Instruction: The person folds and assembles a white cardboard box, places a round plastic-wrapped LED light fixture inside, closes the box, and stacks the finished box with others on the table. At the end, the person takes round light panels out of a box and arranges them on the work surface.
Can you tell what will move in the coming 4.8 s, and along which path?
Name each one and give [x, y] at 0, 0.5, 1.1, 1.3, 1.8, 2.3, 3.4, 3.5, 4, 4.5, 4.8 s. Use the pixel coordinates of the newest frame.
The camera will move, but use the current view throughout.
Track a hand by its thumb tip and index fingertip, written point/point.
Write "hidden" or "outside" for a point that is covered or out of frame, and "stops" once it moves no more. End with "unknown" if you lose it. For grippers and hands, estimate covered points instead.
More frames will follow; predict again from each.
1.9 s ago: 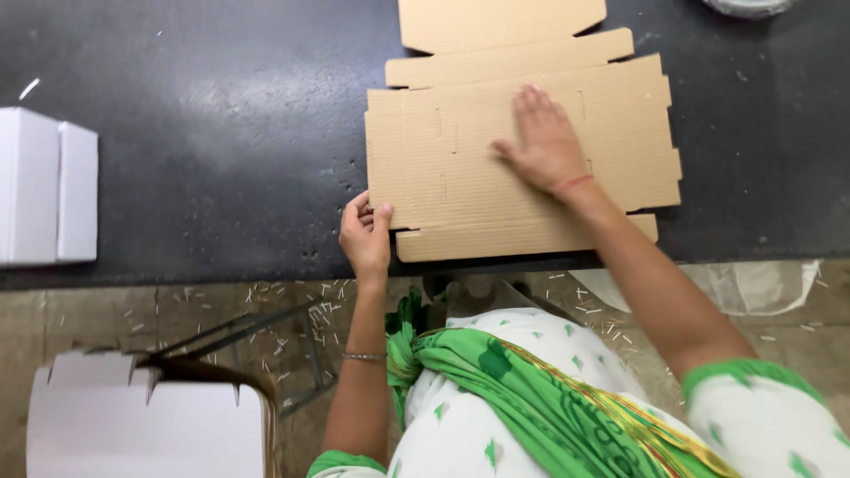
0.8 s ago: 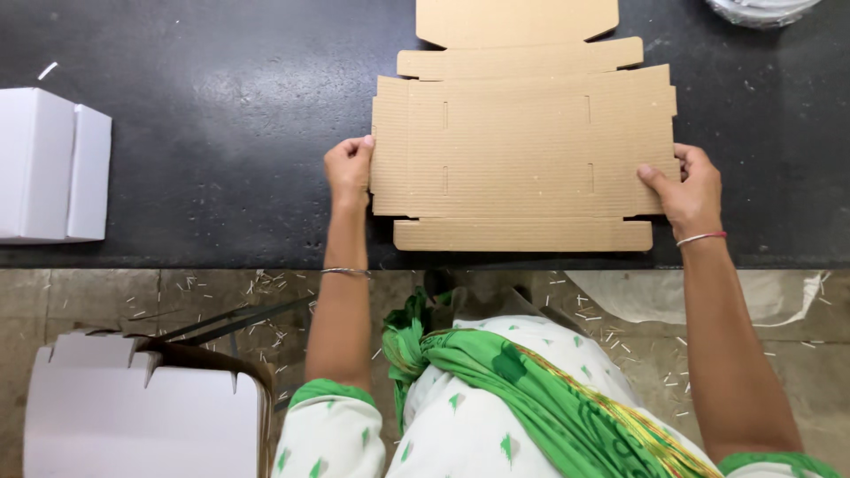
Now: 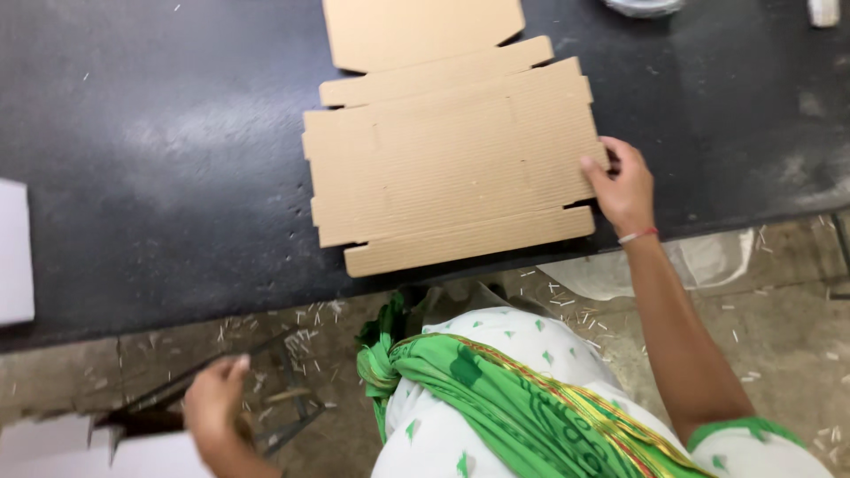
white and brown folding cardboard box: [446, 149] [455, 149] [452, 152] [452, 152] [454, 148] [452, 129] [444, 153] [444, 151] [446, 147] [451, 133] [451, 136]
left hand: [245, 345]/[238, 341] [334, 223]/[312, 213] [379, 218]/[369, 194] [469, 226]/[433, 180] [381, 118]/[363, 117] [395, 114]/[377, 82] [333, 237]/[343, 233] [398, 272]/[394, 248] [404, 240]/[403, 210] [308, 61]/[340, 53] [328, 51]/[371, 61]
right hand: [585, 161]/[603, 142] [589, 164]/[614, 143] [574, 181]/[570, 176] [484, 192]/[518, 146] [535, 84]/[526, 86] [497, 96]/[514, 61] [613, 193]/[587, 205] [550, 250]/[543, 241] [486, 257]/[470, 234] [482, 216]/[475, 211] [483, 216]/[475, 211]

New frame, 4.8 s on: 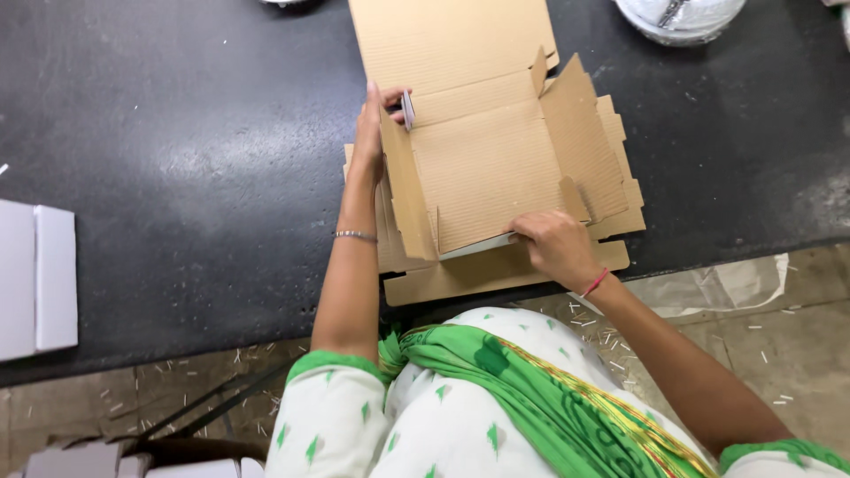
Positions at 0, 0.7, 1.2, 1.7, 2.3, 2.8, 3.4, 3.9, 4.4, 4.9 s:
white and brown folding cardboard box: [485, 159] [497, 148] [496, 155] [505, 133] [506, 132] [476, 138] [474, 129] [466, 128] [477, 130] [456, 153]
round plastic-wrapped LED light: [680, 11] [680, 11] [680, 11] [680, 11] [680, 11] [680, 11] [680, 11] [680, 11] [680, 11] outside
left hand: [369, 83]/[406, 92] [428, 137]/[401, 120] [420, 145]/[395, 127] [516, 222]/[489, 194] [438, 184]/[441, 167] [441, 216]/[451, 218] [512, 223]/[495, 216] [473, 184]/[458, 166] [508, 196]/[489, 204] [516, 223]/[517, 208]
right hand: [520, 236]/[512, 231] [503, 244]/[478, 235] [466, 244]/[478, 210] [549, 209]/[540, 196] [497, 231]/[505, 207] [579, 172]/[569, 165] [566, 165]/[538, 168] [528, 154]/[502, 128] [523, 184]/[521, 168] [637, 32]/outside

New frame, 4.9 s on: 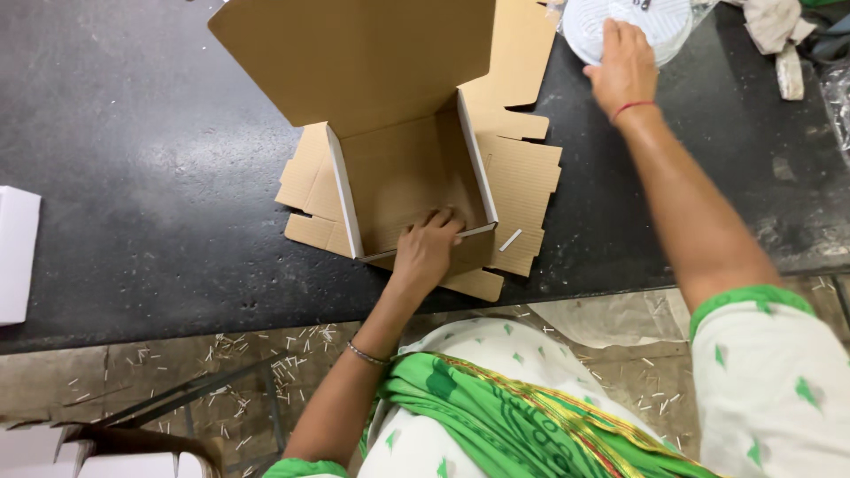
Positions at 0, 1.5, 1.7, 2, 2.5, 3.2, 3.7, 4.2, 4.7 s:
white and brown folding cardboard box: [405, 166] [403, 157] [405, 158] [405, 167] [403, 171] [384, 63] [389, 67] [395, 77] [393, 73]
round plastic-wrapped LED light: [627, 23] [394, 180] [394, 180] [394, 180] hidden hidden hidden hidden hidden
left hand: [458, 238]/[461, 223] [289, 48]/[268, 30] [310, 57]/[281, 34] [338, 168]/[330, 121] [366, 260]/[346, 197] [304, 32]/[277, 19] outside [292, 0]/[289, 13] [295, 15]/[285, 10]

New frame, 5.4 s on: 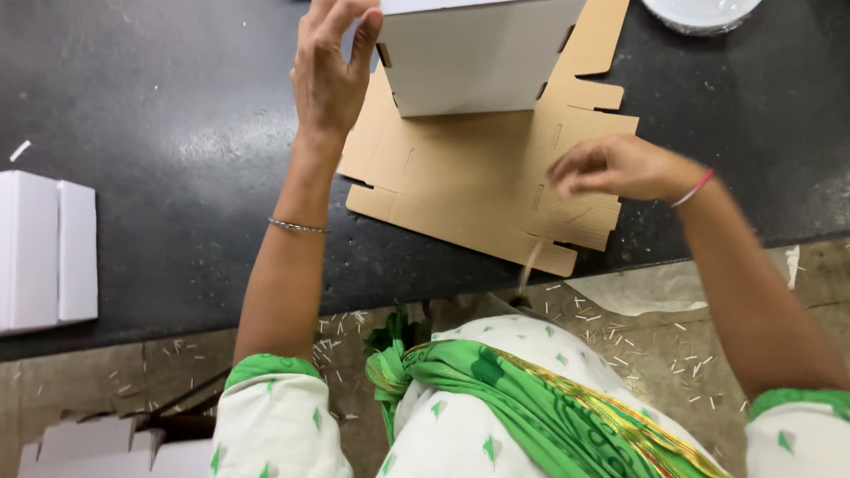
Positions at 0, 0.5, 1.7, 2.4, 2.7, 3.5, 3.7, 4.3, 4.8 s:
white and brown folding cardboard box: [474, 50] [507, 68] [523, 90] [225, 180] outside [8, 226] hidden hidden hidden
white and brown folding cardboard box: [489, 149] [489, 149] [489, 149] [515, 112] [508, 125] [493, 141] [490, 148] [498, 159] [501, 153]
small cardboard scrap strip: [531, 262] [571, 261] hidden hidden hidden hidden hidden hidden hidden
left hand: [378, 15]/[373, 18] [386, 76]/[369, 46] [546, 262]/[534, 239] [249, 250]/[220, 246] outside [68, 260]/outside [265, 195]/[230, 191] [380, 237]/[374, 219] [499, 220]/[466, 185]
right hand: [577, 171]/[569, 159] [589, 142]/[617, 114] [542, 80]/[581, 45] [573, 153]/[573, 152] [578, 149]/[573, 153] [557, 167]/[561, 167] [576, 149]/[580, 148] [662, 166]/[653, 145] [562, 205]/[577, 164]

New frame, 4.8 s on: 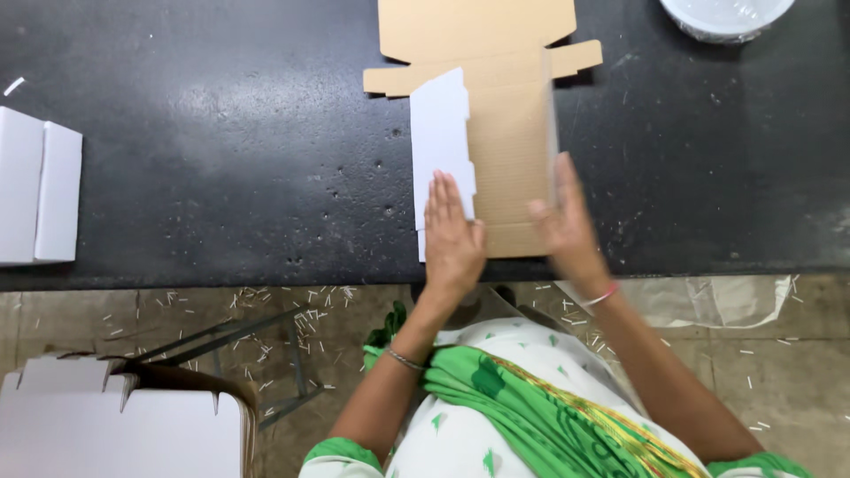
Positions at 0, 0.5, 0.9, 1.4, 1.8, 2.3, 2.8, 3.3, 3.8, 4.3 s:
left hand: [474, 217]/[444, 176] [406, 110]/[414, 121] [427, 102]/[403, 73] [459, 112]/[447, 84] [418, 53]/[427, 70] [325, 208]/[339, 222] [428, 251]/[427, 216] [309, 90]/[339, 75] [365, 59]/[411, 75] [419, 108]/[398, 90]
right hand: [540, 209]/[564, 167] [572, 88]/[564, 89] [532, 97]/[557, 66] [504, 105]/[518, 83] [526, 44]/[532, 63] [671, 195]/[629, 202] [494, 279]/[497, 252] [503, 222]/[498, 217] [502, 221]/[497, 217] [481, 232]/[450, 218]

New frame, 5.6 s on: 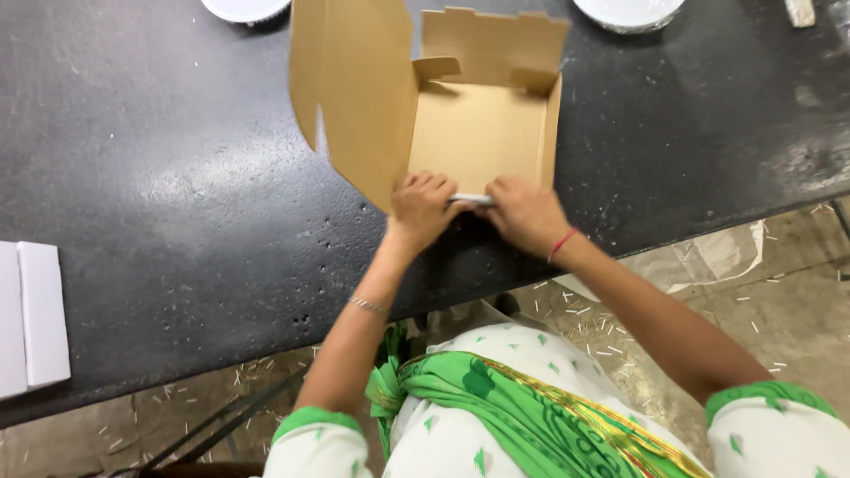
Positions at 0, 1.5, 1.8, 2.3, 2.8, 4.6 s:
white and brown folding cardboard box: [471, 126] [417, 111] [411, 103] [416, 105] [406, 158] [412, 150]
left hand: [464, 206]/[447, 196] [423, 177]/[413, 166] [428, 173]/[418, 158] [440, 174]/[419, 182] [502, 219]/[484, 181] [254, 56]/[240, 51]
right hand: [474, 218]/[490, 204] [491, 131]/[465, 129] [468, 159]/[446, 129] [447, 177]/[458, 158] [551, 59]/[559, 23] outside

